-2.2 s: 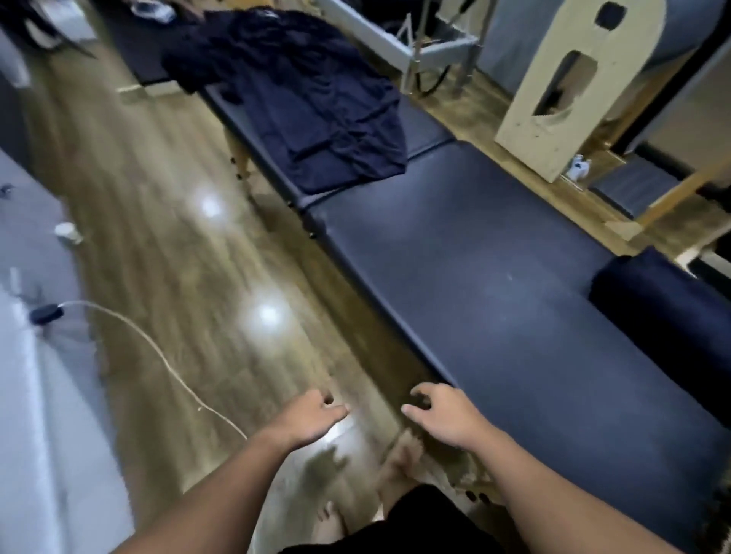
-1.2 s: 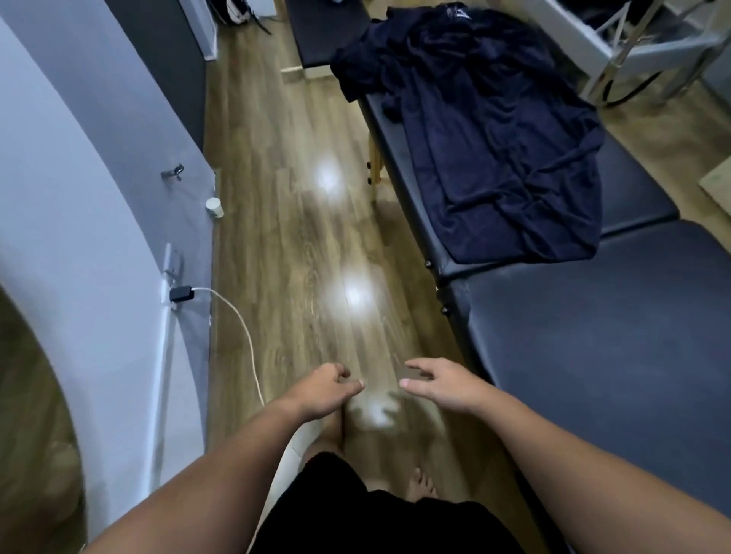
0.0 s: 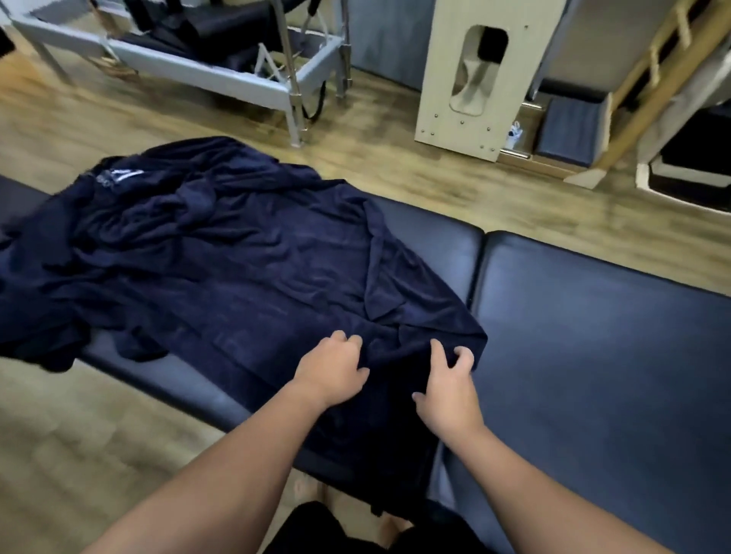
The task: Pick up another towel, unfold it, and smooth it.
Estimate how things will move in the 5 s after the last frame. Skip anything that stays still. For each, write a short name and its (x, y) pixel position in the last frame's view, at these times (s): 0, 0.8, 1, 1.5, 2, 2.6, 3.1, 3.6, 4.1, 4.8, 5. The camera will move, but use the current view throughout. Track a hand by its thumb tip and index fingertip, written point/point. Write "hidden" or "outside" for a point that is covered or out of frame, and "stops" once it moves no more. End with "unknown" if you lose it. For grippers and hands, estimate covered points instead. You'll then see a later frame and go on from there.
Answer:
navy towel with white logo: (268, 274) (288, 248) (298, 238) (409, 353) (525, 394) (452, 313) (440, 322) (482, 340) (464, 299) (450, 344) (441, 344)
left hand: (368, 368)/(356, 349) (392, 280)/(397, 280) (418, 261)/(420, 261) (561, 307)/(583, 303) (712, 383)/outside (586, 361)/(589, 354) (564, 274)/(565, 241) (594, 236)/(590, 233) (631, 330)/(633, 292) (627, 480)/(640, 435) (608, 538)/(611, 499)
right hand: (417, 397)/(432, 349) (430, 399)/(446, 370) (466, 423)/(465, 404) outside/(637, 531) outside (672, 502)/(689, 488) (668, 352)/(715, 324) outside (699, 351)/(728, 335) (718, 545)/outside outside

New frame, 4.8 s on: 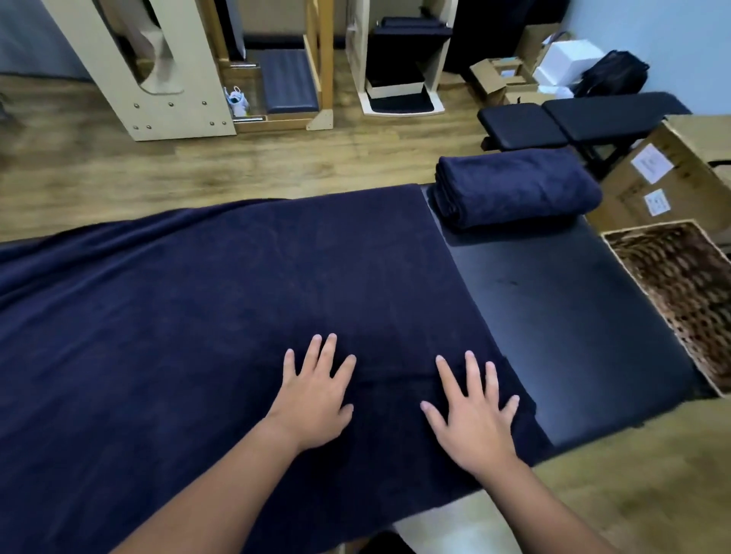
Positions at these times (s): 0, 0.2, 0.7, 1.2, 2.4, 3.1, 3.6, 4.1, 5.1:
navy towel with white logo: (148, 377) (125, 395) (146, 449) (194, 457) (134, 442) (156, 333) (117, 334) (104, 308) outside
left hand: (350, 398)/(351, 349) (348, 463)/(344, 424) (342, 527)/(345, 519) (365, 549)/outside outside outside outside outside outside
right hand: (425, 399)/(444, 356) (452, 429)/(479, 396) (543, 467)/(526, 443) (489, 492)/(480, 445) outside (24, 356)/(36, 329) (43, 248)/(39, 247) outside outside

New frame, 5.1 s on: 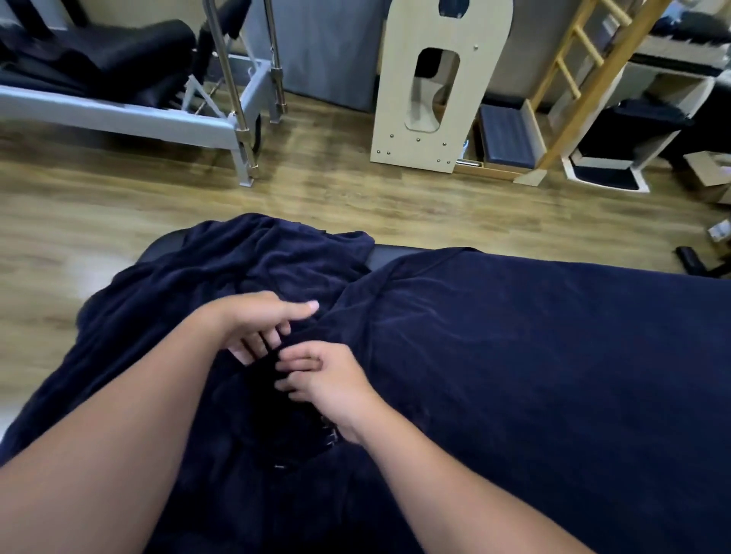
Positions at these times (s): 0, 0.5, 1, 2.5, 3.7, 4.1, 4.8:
navy towel with white logo: (583, 394) (536, 366) (517, 366) (446, 440) (498, 445) (621, 469) outside
left hand: (318, 310)/(289, 339) (248, 354)/(237, 348) (267, 393)/(251, 341) (207, 271)/(222, 276) (393, 298)/(388, 237) (563, 330)/(539, 256) outside
right hand: (290, 380)/(274, 362) (335, 324)/(327, 319) (310, 376)/(322, 374) outside/(157, 539) outside/(482, 524) outside/(660, 544) outside

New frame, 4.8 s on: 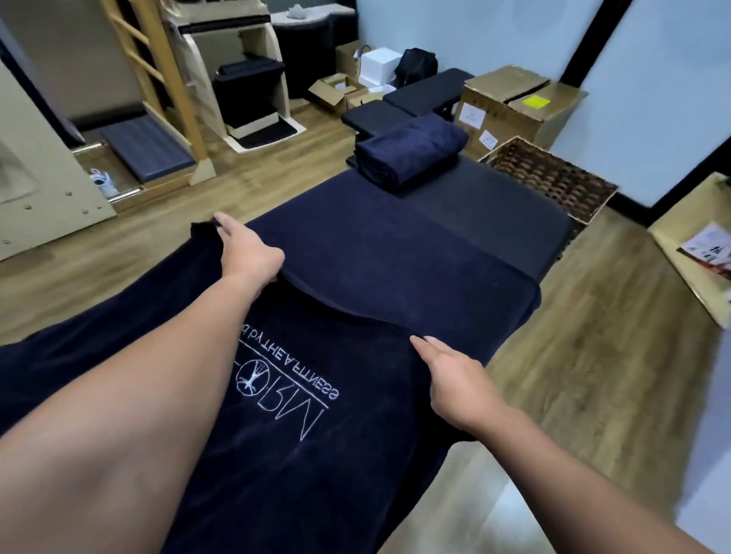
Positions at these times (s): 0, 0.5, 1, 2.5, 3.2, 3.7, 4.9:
navy towel with white logo: (331, 354) (379, 304) (402, 277) (368, 288) (390, 301) (385, 309) (389, 311)
left hand: (267, 261)/(217, 215) (348, 210)/(308, 176) (401, 188)/(368, 158) (418, 304)/(411, 283) (309, 497)/(308, 489) (325, 463)/(334, 445) (339, 477)/(352, 476)
right hand: (449, 379)/(413, 331) (501, 306)/(468, 273) (527, 287)/(502, 256) (508, 303)/(490, 285) (429, 410)/(376, 383) (396, 429)/(345, 391) (393, 430)/(339, 397)

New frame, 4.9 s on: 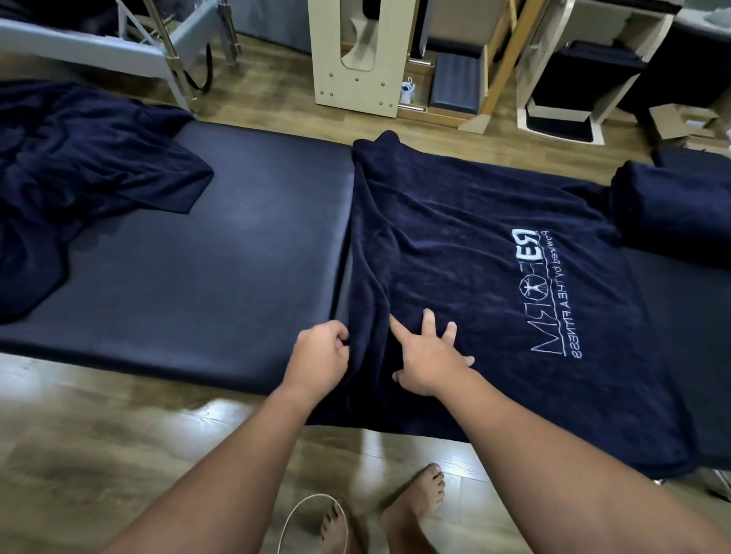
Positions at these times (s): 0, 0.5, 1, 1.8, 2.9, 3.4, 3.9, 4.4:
navy towel with white logo: (485, 291) (481, 293) (477, 295) (480, 252) (467, 234) (451, 232) (452, 241) (439, 249)
left hand: (335, 346)/(341, 353) (286, 326)/(274, 337) (261, 357)/(260, 352) (358, 237)/(376, 231) (362, 155)/(365, 158) (334, 169)/(320, 183) (312, 221)/(305, 226) (279, 274)/(271, 269)
right hand: (397, 375)/(387, 312) (394, 374)/(388, 311) (398, 378)/(406, 327) (429, 234)/(428, 207) (412, 242)/(420, 173) (412, 239)/(421, 169) (345, 255)/(342, 225) (336, 273)/(338, 230)

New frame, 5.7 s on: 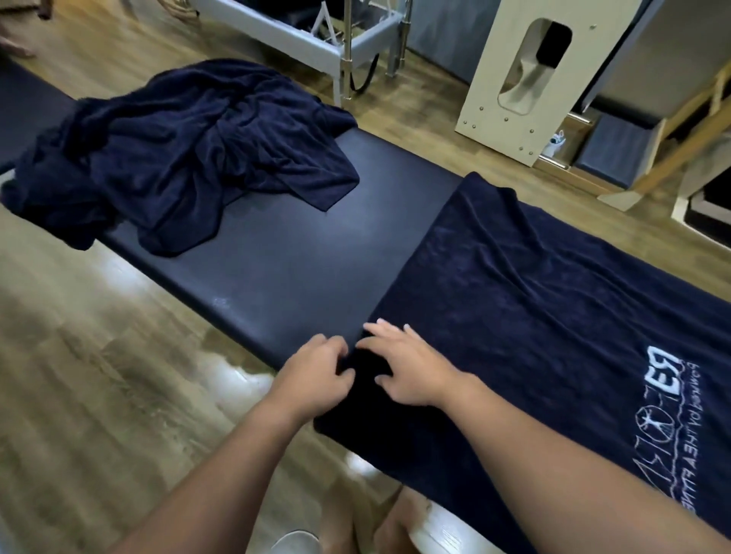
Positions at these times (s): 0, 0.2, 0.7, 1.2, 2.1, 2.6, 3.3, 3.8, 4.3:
navy towel with white logo: (548, 360) (564, 374) (571, 370) (580, 356) (578, 336) (576, 337) (578, 335) (566, 332) (560, 335)
left hand: (350, 369)/(345, 361) (380, 377)/(388, 341) (525, 356)/(531, 314) (545, 244)/(549, 224) (591, 299)/(582, 250) (587, 212)/(568, 213) (572, 205)/(564, 207) (514, 192)/(517, 187) (480, 181)/(475, 178)
right hand: (377, 376)/(358, 339) (425, 365)/(429, 333) (586, 358)/(602, 351) (711, 321)/(702, 301) outside/(724, 332) outside (698, 269)/(696, 268) (622, 248)/(616, 244) (614, 245)/(606, 248)

